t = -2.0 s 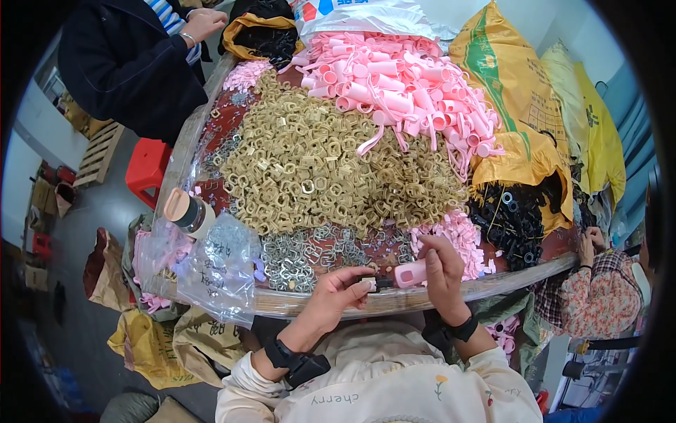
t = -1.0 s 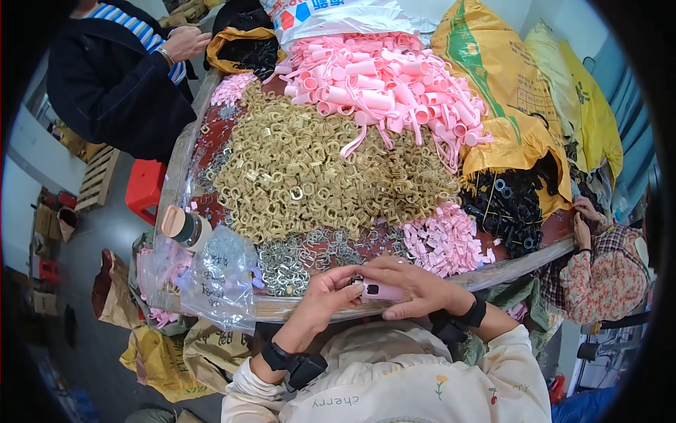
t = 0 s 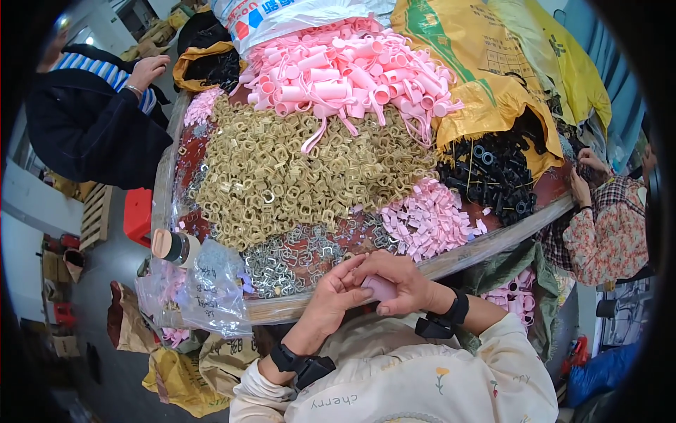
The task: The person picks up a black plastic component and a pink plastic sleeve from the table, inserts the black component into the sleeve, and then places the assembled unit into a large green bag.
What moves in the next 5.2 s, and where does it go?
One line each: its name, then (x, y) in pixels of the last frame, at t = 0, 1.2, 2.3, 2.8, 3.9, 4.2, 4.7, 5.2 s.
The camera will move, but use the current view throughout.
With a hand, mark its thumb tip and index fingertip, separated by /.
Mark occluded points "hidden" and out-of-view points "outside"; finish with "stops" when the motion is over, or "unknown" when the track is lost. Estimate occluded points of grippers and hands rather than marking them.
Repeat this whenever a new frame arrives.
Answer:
pink plastic sleeve with loop strap: (380, 288) (350, 278) (345, 280) (332, 284) (331, 264) (336, 273) (339, 255) (393, 239)
black plastic component with tan collar: hidden (350, 262) (345, 250) (357, 234) (319, 219) (319, 229) (319, 226) (306, 232)
left hand: (369, 291)/(365, 257) (350, 282)/(356, 251) (348, 275)/(353, 245) (331, 273)/(335, 254) (325, 226)/(327, 225) (328, 235)/(331, 237) (321, 227)/(334, 234) (304, 235)/(314, 234)
right hand: (377, 315)/(359, 276) (375, 280)/(365, 267) (378, 277)/(369, 277) (394, 235)/(376, 232) (361, 229)/(337, 228) (340, 266)/(331, 247) (351, 269)/(328, 255) (384, 244)/(381, 232)

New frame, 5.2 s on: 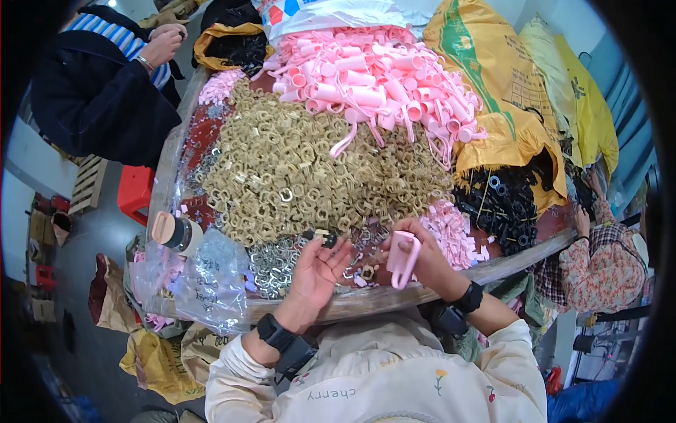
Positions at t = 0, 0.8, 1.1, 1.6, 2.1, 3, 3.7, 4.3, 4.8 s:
pink plastic sleeve with loop strap: (401, 254) hidden hidden hidden hidden (427, 259) stops
black plastic component with tan collar: (322, 237) (295, 280) (242, 297) (162, 292) (174, 297) (264, 278) (363, 246) (358, 253) (368, 263)
left hand: (319, 240)/(330, 240) (295, 287)/(302, 275) (246, 311)/(245, 291) (173, 301)/(148, 287) (184, 306)/(166, 295) (262, 290)/(267, 276) (358, 256)/(361, 246) (354, 270)/(357, 256) (354, 275)/(363, 264)
right hand: (399, 260)/(397, 247) (367, 284)/(362, 278) (368, 278)/(366, 273) (293, 266)/(289, 260) (149, 287)/(145, 282) (443, 248)/(444, 242) (428, 222)/(431, 221) (367, 272)/(374, 274) (369, 283)/(369, 268)

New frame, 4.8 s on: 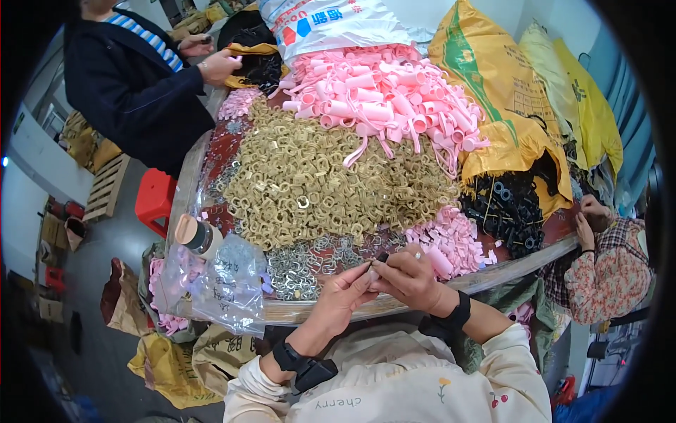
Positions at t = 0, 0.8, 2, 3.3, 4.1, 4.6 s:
pink plastic sleeve with loop strap: (439, 261) (435, 263) (409, 261) (381, 280) (481, 296) (520, 324)
left hand: (364, 275)/(373, 266) (373, 266)/(375, 258) (362, 270)/(368, 262) (363, 276)/(366, 263) (421, 288)/(412, 262) (459, 213)/(464, 204)
right hand: (378, 281)/(379, 266) (429, 262)/(432, 235) (416, 271)/(414, 265) (388, 293)/(381, 266) (474, 299)/(478, 277) (517, 322)/(530, 311)

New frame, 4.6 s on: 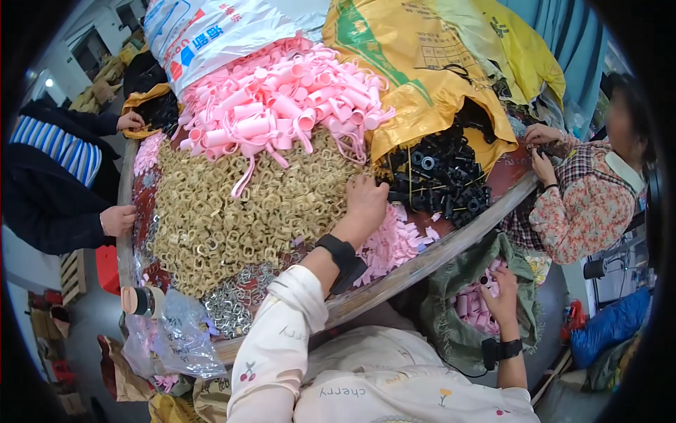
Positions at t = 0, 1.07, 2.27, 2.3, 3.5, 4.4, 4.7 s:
black plastic component: hidden (250, 303) (286, 295) (287, 295) (282, 284) (287, 283) (289, 280)
left hand: (382, 198)/(384, 186) (237, 292)/(257, 291) (302, 295)/(300, 286) (303, 295)/(301, 287) (295, 281)/(298, 283) (300, 279)/(303, 282) (303, 277)/(307, 281)
right hand: (487, 288)/(497, 273) (328, 275)/(329, 271) (306, 284)/(310, 288) (304, 286)/(308, 290) (305, 286)/(305, 283) (314, 284)/(314, 279) (315, 281)/(313, 276)

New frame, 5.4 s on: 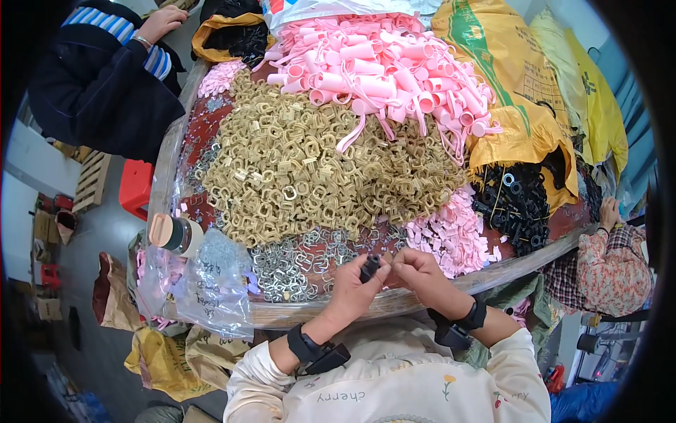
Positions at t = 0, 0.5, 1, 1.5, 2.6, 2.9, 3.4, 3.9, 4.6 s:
black plastic component: (370, 268) (367, 260) (366, 276) (359, 280) (285, 274) (298, 270) (296, 262) (305, 269) (319, 279)
left hand: (387, 269)/(383, 267) (365, 258)/(375, 250) (354, 278)/(365, 269) (353, 290)/(362, 280) (278, 285)/(288, 277) (290, 281)/(299, 272) (291, 274)/(299, 264) (297, 281)/(305, 270) (305, 290)/(320, 278)
right hand: (396, 263)/(399, 275) (396, 270)/(398, 269) (379, 288)/(377, 283) (367, 293)/(369, 289) (314, 251)/(313, 250) (324, 260)/(326, 264) (330, 259)/(331, 261) (324, 269)/(328, 269) (336, 284)/(339, 281)

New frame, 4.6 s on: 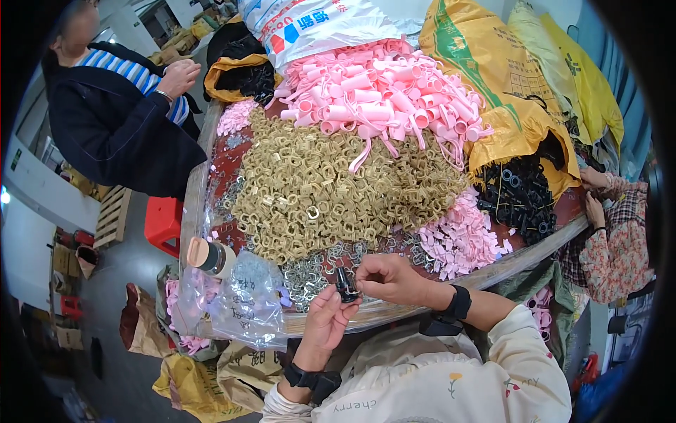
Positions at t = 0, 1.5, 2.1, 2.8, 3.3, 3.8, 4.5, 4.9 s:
black plastic component: (345, 284) (355, 284) (357, 285) (346, 273) (347, 272) (368, 275) (365, 276) (373, 282)
tan plastic collar: hidden hidden hidden hidden hidden (381, 273) (368, 287) (374, 290)
left hand: (333, 295)/(346, 283) (346, 296)/(359, 287) (348, 296)/(359, 288) (341, 284)/(347, 278) (343, 282)/(349, 276) (363, 287)/(370, 276) (360, 290)/(364, 279) (366, 291)/(374, 286)
right hand: (360, 285)/(362, 283) (371, 302)/(375, 292) (368, 298)/(368, 291) (375, 240)/(377, 233) (393, 271)/(391, 263) (377, 269)/(380, 274) (376, 281)/(378, 279) (394, 284)/(399, 273)

